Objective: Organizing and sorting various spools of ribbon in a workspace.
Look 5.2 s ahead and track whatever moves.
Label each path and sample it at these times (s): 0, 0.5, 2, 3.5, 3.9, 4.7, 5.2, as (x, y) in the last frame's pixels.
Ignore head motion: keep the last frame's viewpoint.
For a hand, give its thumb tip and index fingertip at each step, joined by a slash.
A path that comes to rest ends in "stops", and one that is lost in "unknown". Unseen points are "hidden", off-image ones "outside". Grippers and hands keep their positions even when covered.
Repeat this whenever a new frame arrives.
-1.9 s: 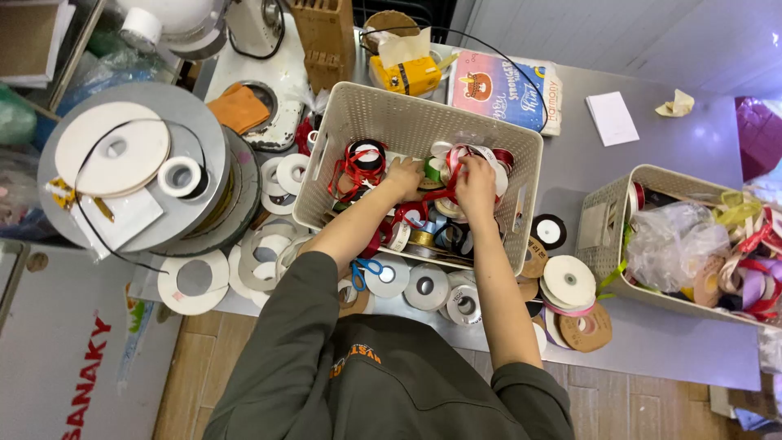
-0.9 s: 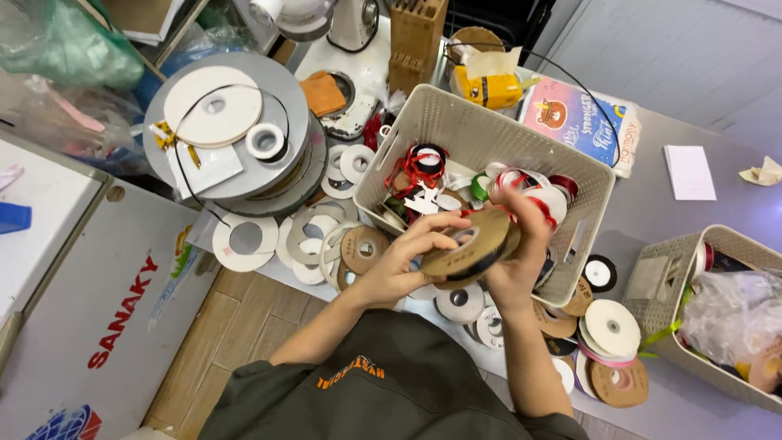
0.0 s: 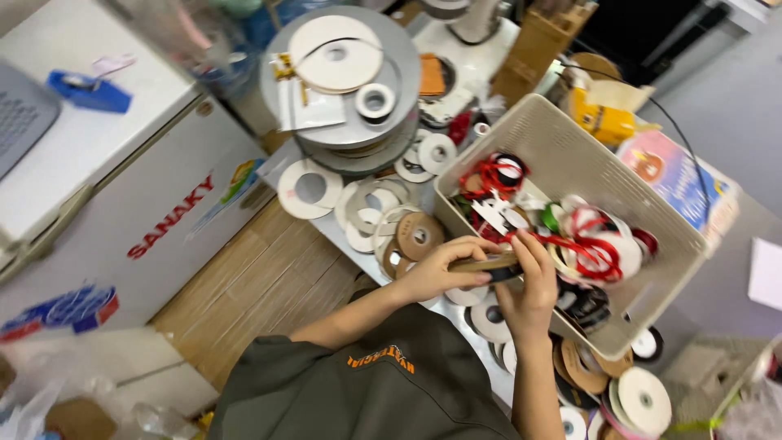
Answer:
brown cardboard spool of black ribbon: (489, 265) (326, 66) (392, 58) stops
small black ribbon spool with white center: (508, 170) (508, 170) hidden (720, 310) (690, 289) stops
left hand: (485, 280)/(485, 272) (348, 94)/(336, 72) (548, 144)/(546, 147) (582, 264)/(594, 240) (552, 268)/(560, 244) (586, 281)/(597, 286) (648, 242)/(658, 235)
right hand: (497, 267)/(513, 242) (501, 286)/(520, 257) (556, 272)/(564, 276) (739, 328)/(748, 334) (709, 290)/(732, 300) (673, 320)/(692, 314) (679, 279)/(699, 267)

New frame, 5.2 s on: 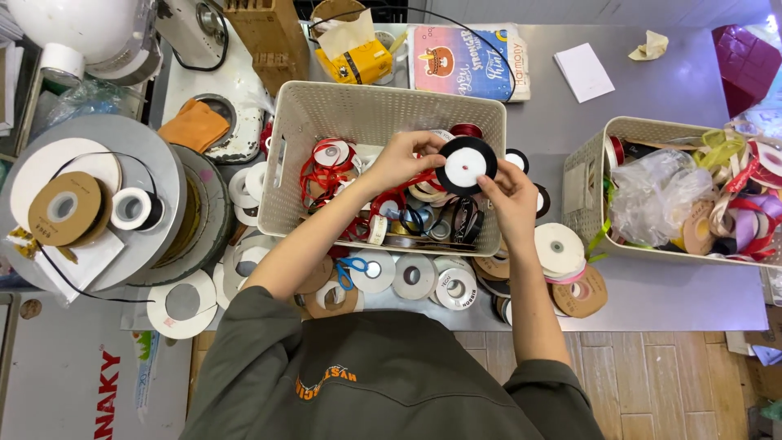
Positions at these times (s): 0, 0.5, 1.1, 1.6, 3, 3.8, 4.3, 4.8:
small black ribbon spool with white center: (466, 166) (537, 141) (522, 167) stops
black patterned spool of pink ribbon: (464, 221) (464, 221) (455, 214) (408, 128) (429, 221) (436, 238) (428, 215) (441, 241)
left hand: (444, 164)/(448, 151) (424, 192)/(430, 179) (455, 196)/(461, 194) (379, 122)/(375, 124) (429, 254)/(438, 229) (378, 237)/(377, 217) (392, 227)/(385, 216) (404, 262)/(422, 211)
right hand: (480, 178)/(488, 156) (547, 148)/(552, 144) (542, 195)/(548, 179) (452, 188)/(456, 157) (450, 223)/(447, 195) (456, 260)/(480, 242) (440, 237)/(445, 217) (453, 233)/(462, 216)

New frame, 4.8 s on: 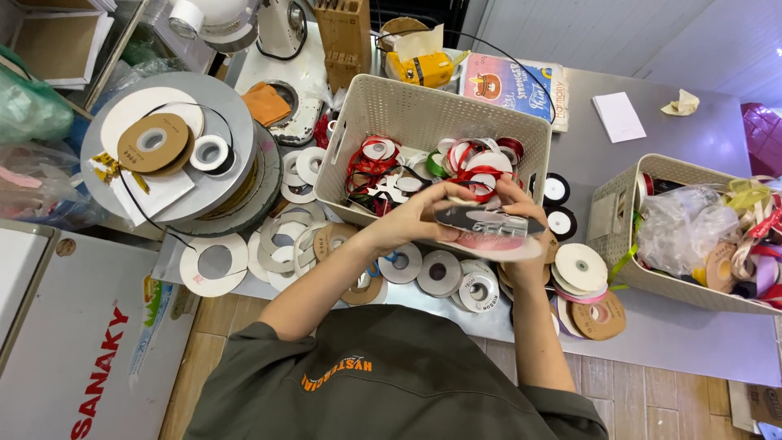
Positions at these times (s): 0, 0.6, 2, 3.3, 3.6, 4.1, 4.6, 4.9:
black patterned spool of pink ribbon: (489, 230) (514, 196) (425, 209) (422, 242) (401, 247) (350, 271) (134, 311) outside
left hand: (455, 240)/(474, 200) (405, 181)/(401, 155) (417, 225)/(424, 194) (414, 256)/(419, 217) (388, 267)/(400, 229) (323, 292)/(316, 246) (133, 318)/(137, 291) outside
right hand: (501, 223)/(511, 209) (524, 210)/(540, 196) (469, 208)/(466, 187) (456, 229)/(447, 217) (435, 240)/(424, 229) (384, 244)/(365, 234) (148, 285)/(143, 278) (12, 358)/outside

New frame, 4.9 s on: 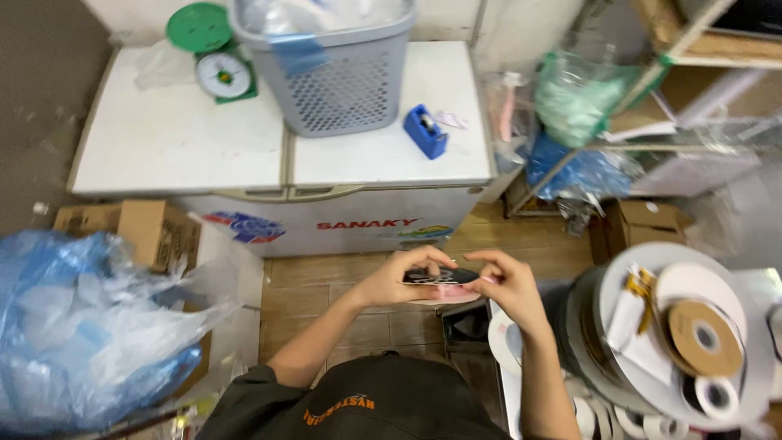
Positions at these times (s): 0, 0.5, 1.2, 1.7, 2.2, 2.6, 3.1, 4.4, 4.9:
black patterned spool of pink ribbon: (441, 284) (384, 193) (363, 122) (381, 126) (445, 160) (518, 243) outside (654, 434) (620, 422)
left hand: (441, 299)/(452, 270) (383, 197)/(385, 180) (356, 124)/(357, 119) (373, 129)/(377, 121) (437, 166)/(449, 161) (509, 248)/(527, 243) outside (634, 436)/(657, 433) (606, 417)/(627, 415)
right hand: (471, 283)/(472, 258) (404, 184)/(401, 175) (439, 152)/(435, 153) (431, 137)/(450, 118) (450, 182)/(480, 143) (506, 263)/(521, 258) outside outside outside

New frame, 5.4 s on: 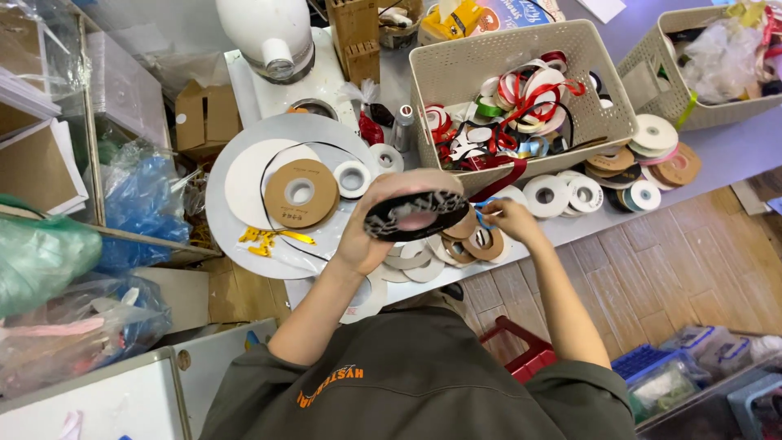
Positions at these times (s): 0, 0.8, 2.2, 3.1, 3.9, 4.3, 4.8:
black patterned spool of pink ribbon: (415, 210) (489, 157) (541, 160) (575, 167) (575, 172) (579, 172) (559, 169)
blue-handled scissors: (483, 216) (496, 228) (597, 181) (631, 182) (605, 187) (594, 195) (600, 192)
left hand: (380, 203)/(397, 186) (452, 164)/(460, 134) (480, 159)/(509, 151) (561, 178)/(557, 160) (585, 182)/(561, 153) (599, 185)/(576, 128) (586, 188)/(564, 109)
right hand: (481, 219)/(483, 213) (500, 234)/(505, 222) (570, 212)/(577, 154) (607, 221)/(606, 144) (583, 223)/(601, 160) (575, 231)/(581, 175) (571, 228)/(576, 169)

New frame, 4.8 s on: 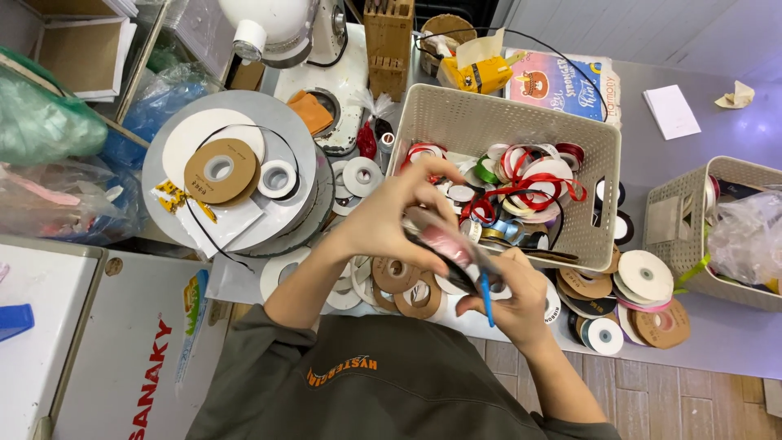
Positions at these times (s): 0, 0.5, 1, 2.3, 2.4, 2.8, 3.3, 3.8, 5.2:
black patterned spool of pink ribbon: (447, 248) (458, 255) (448, 267) (468, 250) (476, 253) (465, 254) (458, 260) (465, 264) (447, 256)
blue-handled scissors: (485, 287) (509, 309) (498, 303) (505, 300) (513, 302) (516, 297) (508, 299) (502, 299) (502, 287)
left hand: (444, 277)/(458, 191) (432, 265)/(426, 212) (436, 282)/(432, 232) (464, 263)/(455, 221) (461, 263)/(445, 231) (447, 262)/(454, 225) (435, 264)/(445, 236) (435, 266)/(449, 237) (422, 253)/(487, 199)
right hand: (452, 311)/(476, 255) (475, 336)/(500, 239) (464, 337)/(485, 250) (461, 315)/(503, 248) (470, 330)/(506, 241) (479, 326)/(510, 257) (475, 324)/(509, 250) (465, 314)/(507, 258) (477, 306)/(513, 282)

